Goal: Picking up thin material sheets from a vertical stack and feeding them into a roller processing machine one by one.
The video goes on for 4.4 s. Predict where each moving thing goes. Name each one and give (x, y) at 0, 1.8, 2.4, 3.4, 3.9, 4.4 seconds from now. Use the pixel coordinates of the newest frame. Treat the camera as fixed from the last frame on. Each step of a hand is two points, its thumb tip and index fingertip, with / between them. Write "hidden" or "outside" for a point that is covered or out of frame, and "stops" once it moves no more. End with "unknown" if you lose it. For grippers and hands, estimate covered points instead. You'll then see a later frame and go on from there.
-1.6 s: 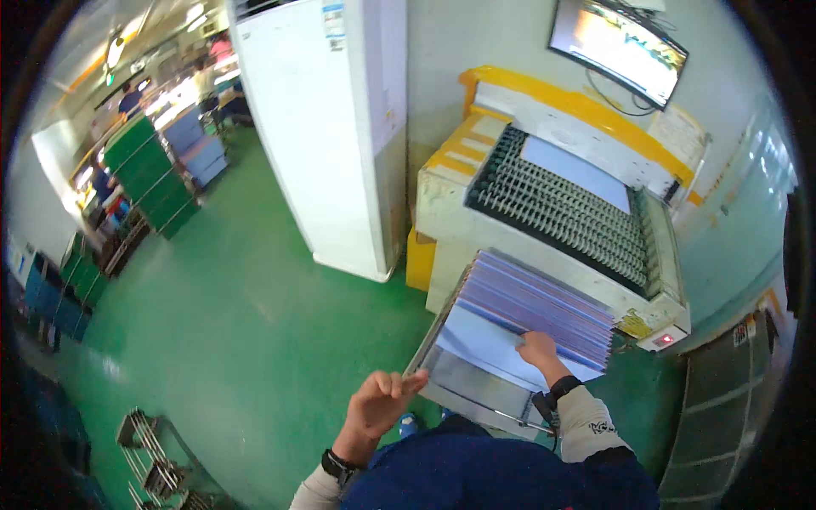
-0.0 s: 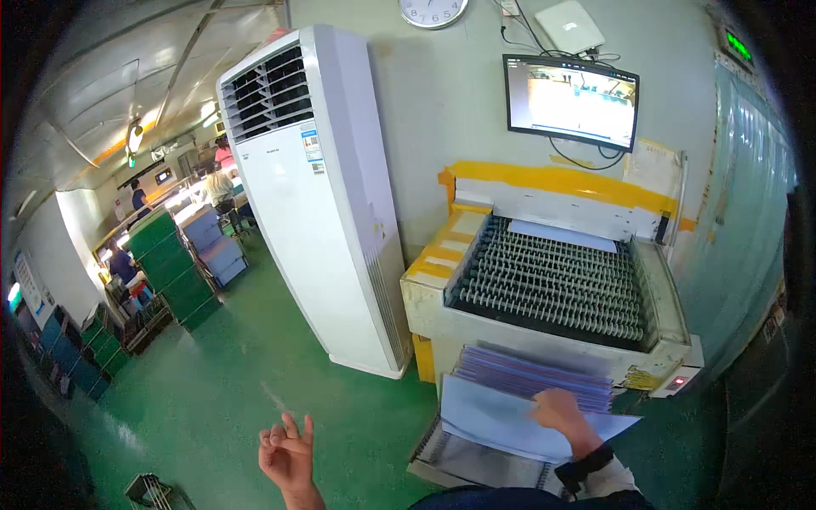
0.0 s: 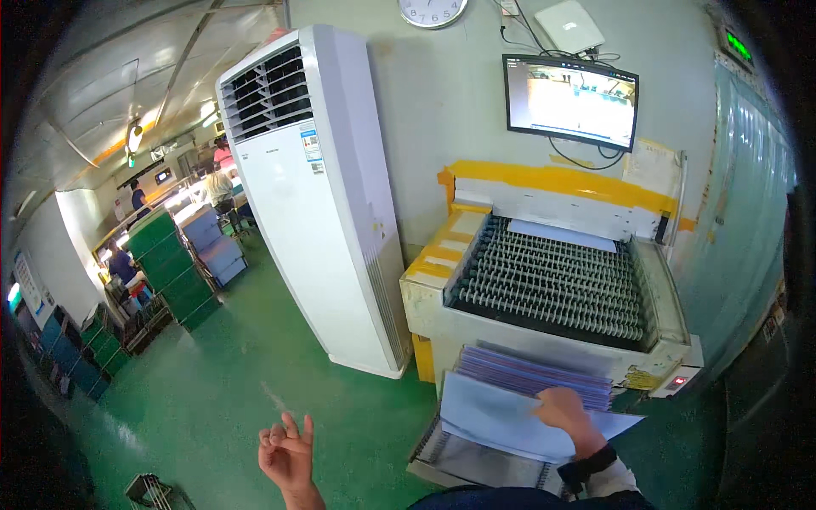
light blue sheet: (520, 419) (556, 278) (530, 275) stops
left hand: (271, 442)/(268, 446) (304, 435)/(303, 440) (303, 442)/(301, 447) (265, 456)/(262, 458) (252, 458)/(250, 461) (243, 460)/(242, 465)
right hand: (532, 410)/(540, 405) (587, 303)/(578, 307) (551, 348)/(545, 355) (530, 415)/(533, 407) (531, 417)/(536, 404) (536, 411)/(542, 407)

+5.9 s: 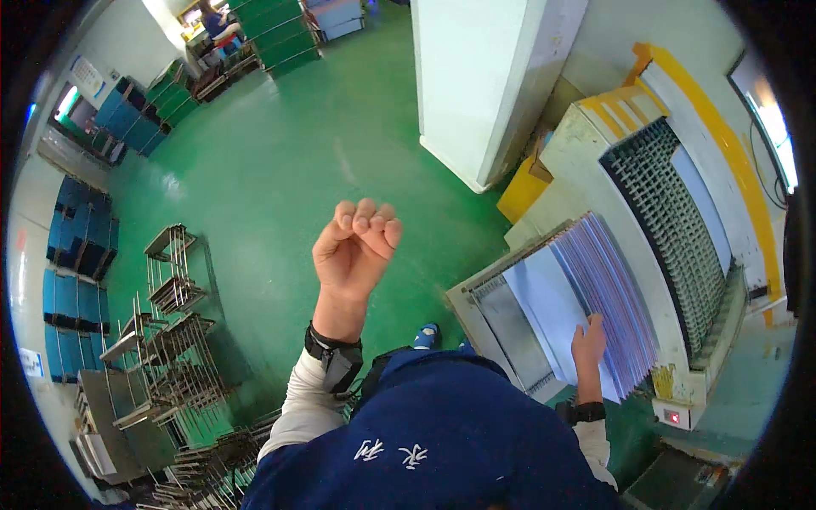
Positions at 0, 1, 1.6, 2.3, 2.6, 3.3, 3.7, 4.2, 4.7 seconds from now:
light blue sheet: (552, 312) (551, 312) (551, 314) (553, 314) (565, 314) (659, 267) (679, 258) (688, 254) (698, 232)
left hand: (348, 226)/(337, 229) (380, 216)/(372, 218) (351, 233)/(343, 237) (329, 235)/(325, 241) (337, 235)/(331, 240) (385, 217)/(376, 218) (373, 224)/(363, 228) (386, 232)/(376, 232) (401, 230)/(392, 232)
right hand: (580, 328)/(590, 319) (576, 323)/(584, 318) (576, 323)/(584, 318) (577, 323)/(587, 315) (600, 324)/(610, 317) (700, 354)/(697, 349) (687, 337)/(688, 328) (678, 303)/(678, 303) (678, 274)/(665, 271)

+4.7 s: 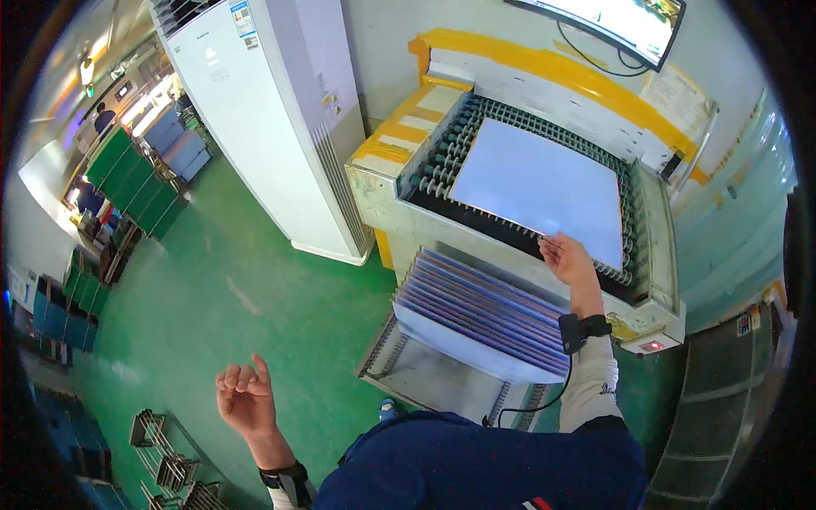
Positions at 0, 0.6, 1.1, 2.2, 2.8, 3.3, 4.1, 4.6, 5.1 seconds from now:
light blue sheet: (544, 185) (548, 168) (546, 151) stops
light blue sheet: (472, 351) (472, 351) (472, 351) (472, 351) (461, 343) (457, 343) (454, 341) (463, 342) (501, 292)
left hand: (227, 386)/(222, 390) (238, 387)/(234, 389) (241, 397)/(242, 404) (220, 392)/(216, 396) (198, 403)/(202, 403) (236, 381)/(246, 387) (308, 427)/(310, 433) (323, 439)/(323, 447) (332, 441)/(334, 447)
right hand: (559, 231)/(545, 238) (525, 215)/(531, 199) (528, 205)/(535, 190) (476, 346)/(476, 326) (487, 337)/(496, 328) (485, 339)/(493, 329) (481, 339)/(490, 332) (473, 342)/(483, 336) (569, 314)/(575, 302)

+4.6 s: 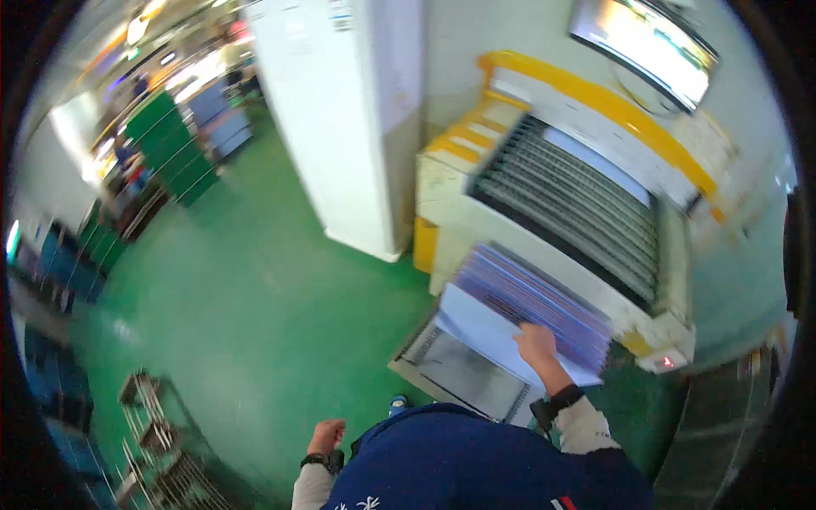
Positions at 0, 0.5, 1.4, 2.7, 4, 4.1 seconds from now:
light blue sheet: (504, 338) (557, 287) (595, 218) (602, 186) stops
left hand: (342, 422)/(340, 430) (352, 425)/(352, 432) (366, 406)/(365, 411) (346, 430)/(345, 431) (348, 436)/(355, 435) (348, 436)/(354, 436)
right hand: (514, 338)/(522, 334) (609, 313)/(613, 304) (608, 254)/(601, 254) (570, 242)/(579, 228) (521, 341)/(527, 329) (521, 343)/(527, 330)

